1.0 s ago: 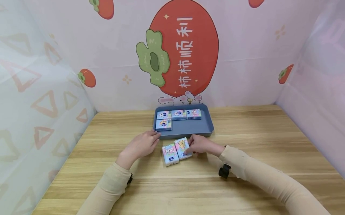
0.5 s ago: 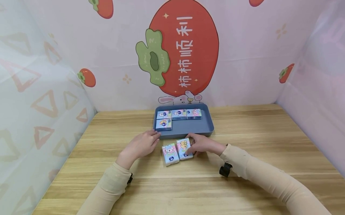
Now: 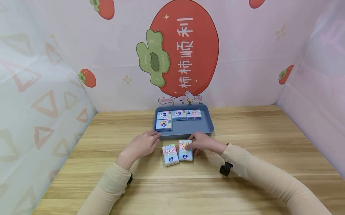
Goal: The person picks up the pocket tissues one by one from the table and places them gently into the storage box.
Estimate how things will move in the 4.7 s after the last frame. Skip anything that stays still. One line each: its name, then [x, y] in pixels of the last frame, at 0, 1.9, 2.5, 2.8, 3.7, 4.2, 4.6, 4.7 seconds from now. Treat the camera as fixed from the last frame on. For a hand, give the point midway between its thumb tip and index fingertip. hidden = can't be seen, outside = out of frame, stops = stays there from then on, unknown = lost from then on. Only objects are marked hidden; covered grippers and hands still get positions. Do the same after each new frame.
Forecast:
blue pocket tissue pack with yellow cartoon: [185, 150] [187, 134] [184, 127] [184, 125] [183, 122] stops
right hand: [184, 145] [188, 129] [186, 122] [186, 120] [184, 118] stops

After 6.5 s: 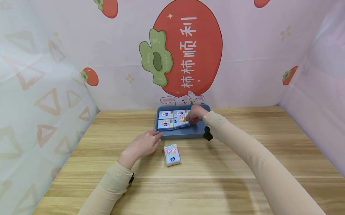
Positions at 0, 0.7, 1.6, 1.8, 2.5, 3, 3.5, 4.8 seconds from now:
right hand: [185, 119] [185, 120] [185, 120] [185, 120] [185, 120] [187, 120] [176, 128] [168, 151]

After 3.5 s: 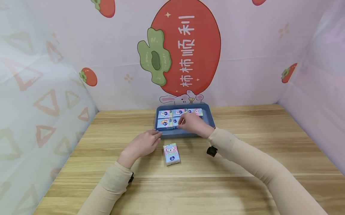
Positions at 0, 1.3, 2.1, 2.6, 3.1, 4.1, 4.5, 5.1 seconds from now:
blue pocket tissue pack with pink cartoon: [171, 154] [172, 154] [172, 155] [173, 155] [174, 156] [178, 157] [179, 156] [185, 146]
right hand: [175, 127] [167, 150] [168, 152] [168, 153] [167, 155] [174, 151] [176, 150] [184, 141]

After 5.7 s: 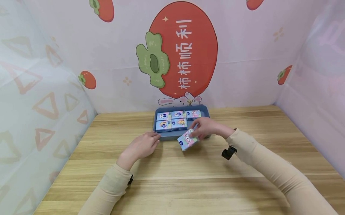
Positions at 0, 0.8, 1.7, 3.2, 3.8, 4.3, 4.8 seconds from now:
blue pocket tissue pack with pink cartoon: [188, 139] [193, 130] [196, 123] stops
right hand: [188, 134] [194, 125] [198, 118] stops

